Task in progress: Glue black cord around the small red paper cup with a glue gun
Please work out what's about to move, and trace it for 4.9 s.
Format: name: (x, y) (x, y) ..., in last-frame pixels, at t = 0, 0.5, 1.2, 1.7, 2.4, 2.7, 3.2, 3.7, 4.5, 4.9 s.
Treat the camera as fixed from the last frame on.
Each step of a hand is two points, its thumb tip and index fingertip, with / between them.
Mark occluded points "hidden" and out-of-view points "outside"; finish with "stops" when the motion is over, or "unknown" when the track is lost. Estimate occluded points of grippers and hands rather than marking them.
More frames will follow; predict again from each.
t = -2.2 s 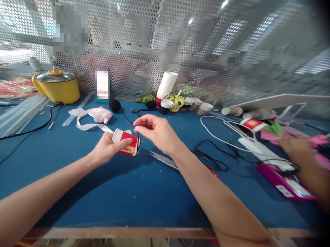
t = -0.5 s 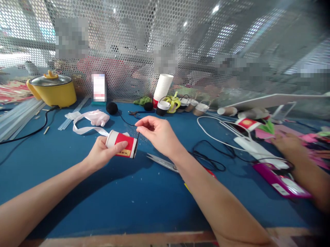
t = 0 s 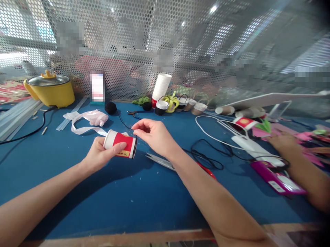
small red paper cup: (121, 144) (120, 144) (118, 140) (117, 140) (123, 138) (120, 144) (123, 147) (121, 148) (120, 146) (118, 144)
blue hot glue gun: hidden hidden hidden hidden hidden (156, 131) (156, 131) (156, 131) (155, 133) (152, 139)
black cord: (135, 139) (135, 138) (131, 138) (130, 138) (136, 135) (133, 140) (132, 144) (128, 146) (126, 144) (124, 142)
left hand: (126, 144)/(125, 147) (125, 144)/(125, 148) (124, 136)/(123, 140) (122, 135)/(123, 139) (129, 148)/(130, 144) (125, 136)/(129, 141) (130, 145)/(127, 150) (128, 140)/(127, 145) (126, 139)/(125, 144) (122, 137)/(121, 143)
right hand: (135, 132)/(133, 131) (134, 133)/(132, 133) (134, 138)/(132, 143) (133, 139)/(131, 144) (136, 133)/(137, 137) (134, 134)/(136, 141) (128, 127)/(119, 138) (145, 125)/(143, 126) (150, 141)/(152, 141) (149, 148)/(159, 156)

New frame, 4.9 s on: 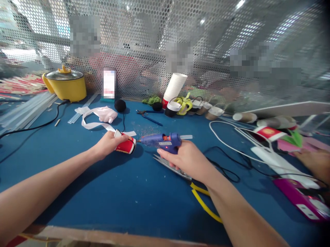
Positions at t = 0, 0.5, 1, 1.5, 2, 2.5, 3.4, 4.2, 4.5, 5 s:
left hand: (130, 136)/(129, 142) (130, 136)/(130, 140) (132, 137)/(131, 142) (133, 140)/(131, 147) (133, 141)/(131, 146) (133, 140)/(131, 148) (134, 140)/(129, 149) (133, 140)/(132, 145) (132, 140)/(131, 145) (134, 141)/(130, 148)

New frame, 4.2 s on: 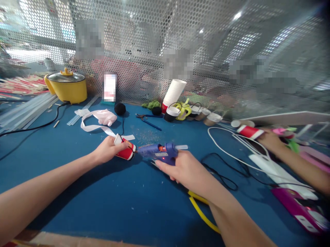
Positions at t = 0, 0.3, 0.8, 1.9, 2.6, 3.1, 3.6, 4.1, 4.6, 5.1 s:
blue hot glue gun: (160, 152) (160, 151) (159, 146) (157, 134) stops
black cord: (131, 148) (131, 148) (131, 148) (133, 146) (134, 146) (140, 144) stops
left hand: (132, 143)/(130, 149) (131, 143)/(130, 149) (133, 144)/(128, 151) (132, 143)/(128, 151) (132, 140)/(127, 153) (131, 139)/(129, 150) (134, 143)/(130, 151) (134, 145)/(131, 152) (134, 145)/(131, 153) (133, 146)/(128, 155)
right hand: (157, 159)/(161, 165) (157, 159)/(165, 167) (157, 155)/(165, 164) (159, 134)/(162, 139) (133, 146)/(137, 148) (139, 140)/(140, 136) stops

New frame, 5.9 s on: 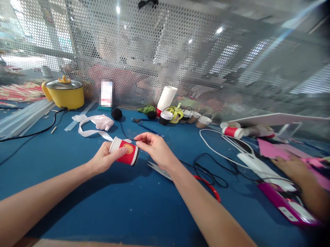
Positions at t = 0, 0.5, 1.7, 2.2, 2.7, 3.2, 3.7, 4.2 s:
small red paper cup: (125, 152) (122, 146) (121, 146) (121, 147) (123, 147) (121, 144) (124, 150) (125, 152)
left hand: (130, 149)/(124, 159) (125, 139)/(124, 147) (125, 140)/(124, 147) (125, 138)/(123, 146) (126, 137)/(126, 145) (120, 129)/(124, 138) (129, 145)/(128, 150) (130, 148)/(129, 153)
right hand: (136, 143)/(135, 140) (138, 136)/(138, 143) (133, 143)/(133, 148) (133, 146)/(133, 150) (135, 145)/(135, 148) (135, 146)/(136, 149) (140, 136)/(133, 138) (137, 138)/(129, 138)

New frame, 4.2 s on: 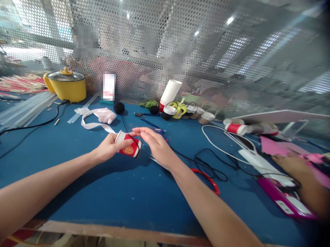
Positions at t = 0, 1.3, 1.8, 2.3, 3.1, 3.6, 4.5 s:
blue hot glue gun: (160, 132) (161, 131) (159, 140) (160, 143) (160, 145) (163, 141) (163, 144)
left hand: (134, 141)/(132, 146) (132, 138)/(129, 144) (130, 137)/(128, 142) (131, 136)/(127, 142) (130, 136)/(127, 143) (131, 139)/(130, 146) (130, 136)/(128, 144)
right hand: (141, 131)/(133, 131) (155, 139)/(157, 142) (154, 148)/(161, 156) (154, 150)/(165, 160) (155, 151)/(166, 160) (157, 148)/(168, 158) (157, 151)/(168, 161)

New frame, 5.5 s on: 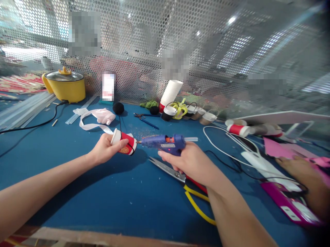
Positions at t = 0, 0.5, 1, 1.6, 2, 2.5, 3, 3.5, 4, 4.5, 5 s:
left hand: (129, 141)/(128, 148) (130, 140)/(125, 149) (129, 136)/(128, 143) (129, 141)/(124, 150) (129, 141)/(122, 152) (129, 142)/(122, 152) (130, 142)/(126, 151) (130, 141)/(122, 151) (129, 141)/(123, 150) (129, 139)/(126, 148) (129, 139)/(127, 145)
right hand: (159, 151)/(169, 162) (160, 151)/(171, 163) (158, 155)/(161, 160) (160, 151)/(171, 162) (161, 150)/(171, 161) (161, 150)/(173, 162) (161, 150)/(172, 162) (161, 151)/(169, 162) (161, 152)/(168, 161) (159, 153)/(162, 158) (158, 155)/(167, 164)

